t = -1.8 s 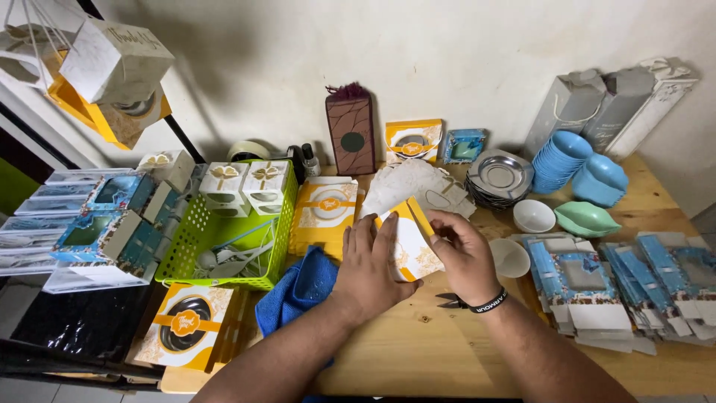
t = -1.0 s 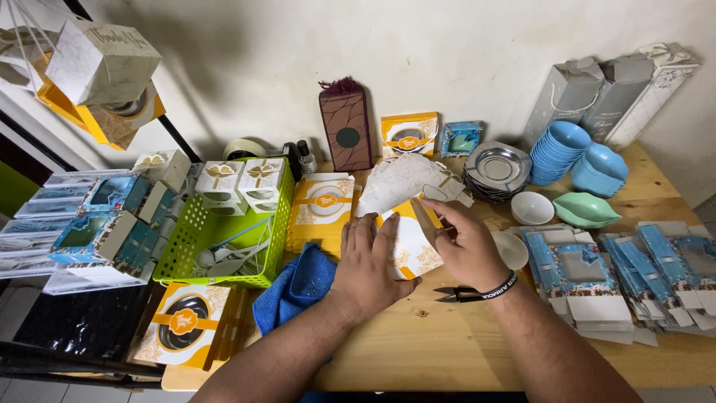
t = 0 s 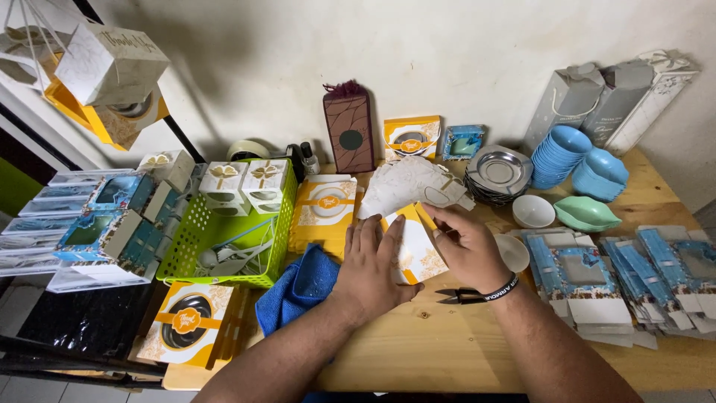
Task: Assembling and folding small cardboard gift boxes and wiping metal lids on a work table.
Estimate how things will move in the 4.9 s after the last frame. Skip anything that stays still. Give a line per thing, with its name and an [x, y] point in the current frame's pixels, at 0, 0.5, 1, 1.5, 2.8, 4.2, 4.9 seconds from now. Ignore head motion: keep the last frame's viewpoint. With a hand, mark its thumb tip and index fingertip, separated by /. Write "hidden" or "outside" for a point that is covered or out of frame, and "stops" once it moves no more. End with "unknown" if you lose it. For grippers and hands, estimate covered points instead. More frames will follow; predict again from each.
orange and white gift box: [414, 244] [409, 235] [399, 231] [402, 260] [410, 221] [408, 243] [409, 246]
left hand: [420, 286]/[399, 218] [420, 278]/[384, 210] [419, 269]/[373, 206] [371, 230]/[374, 201] [331, 203]/[352, 196] [375, 237]/[380, 219] [386, 242]/[390, 231]
right hand: [436, 231]/[422, 204] [441, 232]/[421, 211] [416, 252]/[412, 215] [431, 228]/[419, 211] [435, 242]/[440, 245] [444, 238]/[430, 217] [432, 233]/[426, 224]

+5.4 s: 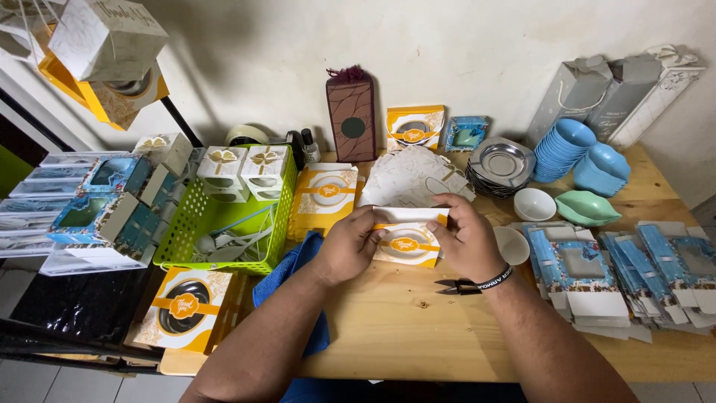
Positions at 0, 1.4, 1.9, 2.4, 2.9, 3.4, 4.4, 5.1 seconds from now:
shiny square metal dish: [501, 162] [501, 162] [501, 162] [495, 161] [499, 157] [455, 288] outside [358, 336]
blue cleaning cloth: [291, 285] [291, 285] [291, 285] [291, 285] [291, 285] [291, 285] [279, 331] outside
left hand: [387, 226]/[389, 222] [349, 219]/[339, 193] [354, 211]/[368, 199] [335, 212]/[367, 195] [357, 220]/[367, 204] [393, 326]/[366, 226] outside/[261, 340] [334, 315]/[370, 330]
right hand: [436, 223]/[439, 201] [433, 242]/[434, 194] [422, 260]/[417, 233] [494, 186]/[494, 164] [510, 175]/[513, 180] [461, 297]/[458, 300] [328, 341]/[314, 331] outside/[341, 350]

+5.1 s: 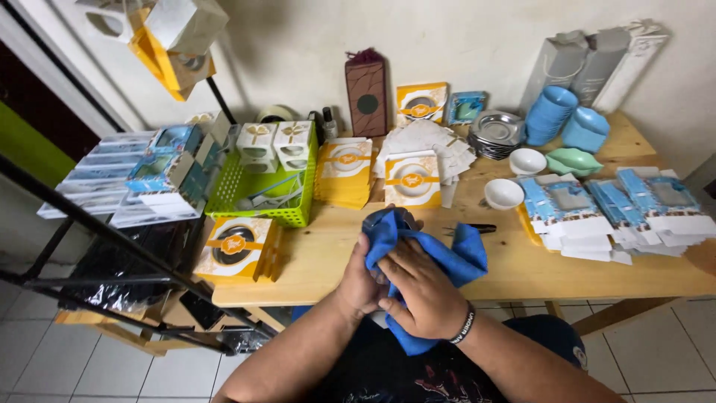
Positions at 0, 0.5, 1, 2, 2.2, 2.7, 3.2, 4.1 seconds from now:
shiny square metal dish: [386, 229] [402, 239] [413, 247] [413, 220] [418, 222] [407, 242] [435, 239] [367, 207]
blue cleaning cloth: [431, 263] [430, 280] [433, 283] [431, 259] [424, 266] [413, 282] [395, 283] [368, 265]
left hand: [362, 235]/[392, 247] [392, 241]/[424, 231] [404, 248]/[425, 233] [379, 225]/[402, 218] [396, 228]/[417, 228] [395, 245]/[429, 232] [383, 243]/[444, 248] [355, 217]/[359, 163]
right hand: [378, 301]/[371, 253] [406, 283]/[404, 251] [414, 267]/[424, 225] [467, 223]/[457, 208] [458, 229]/[451, 206] [423, 253]/[425, 215] [413, 279]/[401, 250] [365, 191]/[362, 172]

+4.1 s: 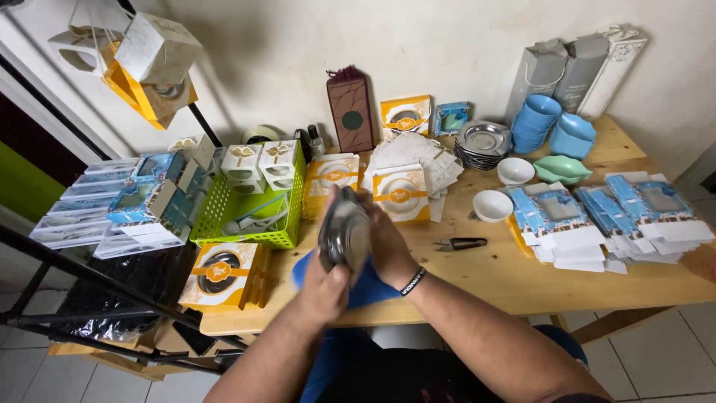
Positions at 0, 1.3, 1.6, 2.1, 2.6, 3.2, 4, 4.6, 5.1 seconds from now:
orange and white gift box: [401, 195] [386, 182] [399, 191] [404, 198] [412, 192] [422, 201] [409, 195] stops
shiny square metal dish: [345, 236] [423, 179] [455, 149] [442, 165] [419, 180] [428, 208] [409, 203] stops
left hand: [333, 248]/[338, 188] [380, 187]/[364, 169] [377, 195]/[376, 174] [383, 195]/[385, 175] [387, 199]/[388, 178] [382, 201]/[379, 175] [381, 199]/[381, 188] [382, 195]/[373, 180] [384, 193]/[383, 186]
right hand: [349, 213]/[345, 194] [439, 163]/[434, 184] [478, 144]/[462, 162] [457, 158]/[456, 157] [443, 168]/[435, 160] [444, 179]/[452, 170] [434, 185]/[434, 180] [437, 191]/[444, 169] [431, 187]/[428, 183]

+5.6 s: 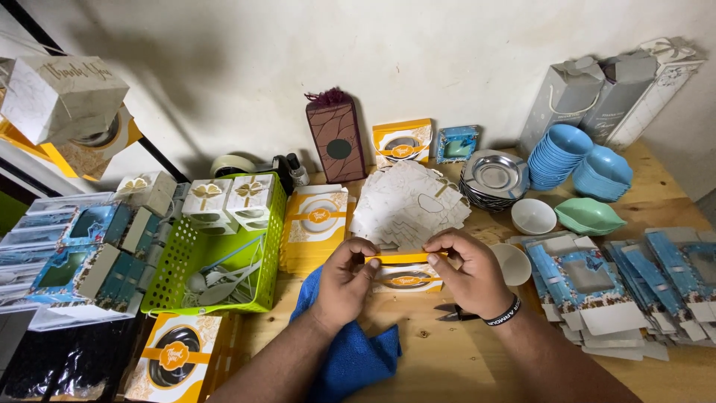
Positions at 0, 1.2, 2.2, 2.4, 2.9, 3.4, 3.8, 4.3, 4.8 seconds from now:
left hand: [376, 260]/[373, 256] [386, 260]/[389, 249] [395, 264]/[399, 253] [401, 270]/[399, 256] [393, 265]/[398, 260] [375, 253]/[378, 245] [367, 246]/[371, 237] [371, 247]/[373, 238] [390, 261]/[393, 256]
right hand: [429, 255]/[428, 252] [426, 261]/[424, 251] [420, 267]/[413, 257] [416, 269]/[407, 263] [419, 266]/[409, 261] [431, 253]/[422, 243] [434, 249]/[420, 238] [437, 254]/[429, 234] [419, 266]/[408, 254]

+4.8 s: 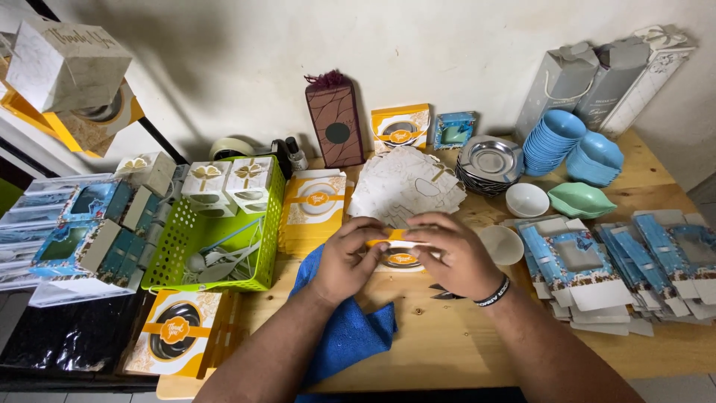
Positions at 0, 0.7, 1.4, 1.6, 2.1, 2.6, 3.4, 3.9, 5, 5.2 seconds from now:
orange and white gift box: [398, 250] [404, 250] [403, 249] [406, 249] [407, 221] [398, 213] [394, 215] [386, 219] [296, 247] [187, 307]
shiny square metal dish: [401, 257] [404, 261] [404, 255] [406, 253] [407, 222] [398, 215] hidden hidden hidden [177, 306]
left hand: [387, 241]/[390, 236] [394, 253]/[388, 237] [382, 239]/[384, 224] [389, 238]/[394, 226] [384, 239]/[366, 200] [390, 242]/[346, 188] [385, 242]/[388, 207] [367, 227]/[365, 204] [302, 290]/[283, 232] [227, 338]/[162, 293]
right hand: [415, 245]/[404, 233] [412, 248]/[410, 229] [425, 236]/[424, 213] [425, 229]/[425, 210] [435, 210]/[431, 202] [421, 228]/[422, 199] [432, 227]/[414, 212] [425, 226]/[419, 211] [431, 234]/[425, 221] [428, 239]/[422, 226]

